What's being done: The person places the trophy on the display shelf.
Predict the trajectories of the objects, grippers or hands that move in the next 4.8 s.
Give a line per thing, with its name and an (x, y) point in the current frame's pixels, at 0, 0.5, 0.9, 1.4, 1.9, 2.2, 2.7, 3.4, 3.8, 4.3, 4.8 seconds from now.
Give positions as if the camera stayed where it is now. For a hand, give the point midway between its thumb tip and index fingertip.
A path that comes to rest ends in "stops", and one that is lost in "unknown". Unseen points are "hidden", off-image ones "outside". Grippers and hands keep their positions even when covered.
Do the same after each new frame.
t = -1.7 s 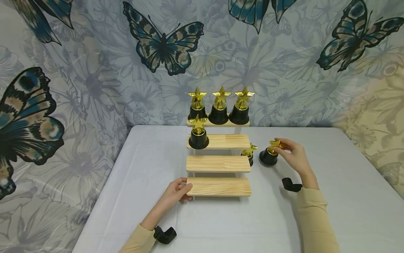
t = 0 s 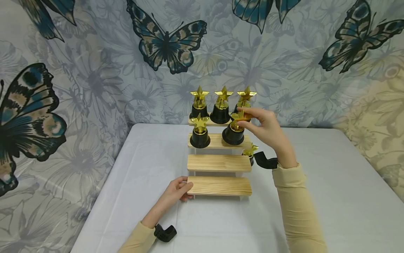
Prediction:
gold star trophy with black base: (235, 130) (224, 134) stops
right hand: (244, 118) (231, 122) (227, 122) (227, 121) (228, 120) (233, 121) (252, 125) (260, 144) (255, 146) stops

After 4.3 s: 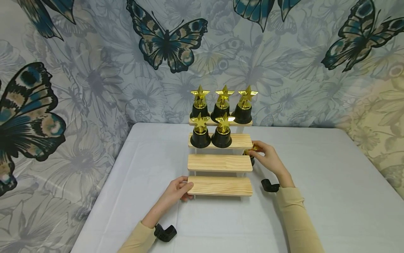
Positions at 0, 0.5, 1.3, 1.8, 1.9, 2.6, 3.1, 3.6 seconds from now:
gold star trophy with black base: (250, 155) (251, 155) (266, 140) (260, 134) (257, 134) (245, 136) stops
right hand: (254, 148) (256, 147) (275, 131) (271, 126) (267, 126) (255, 124) stops

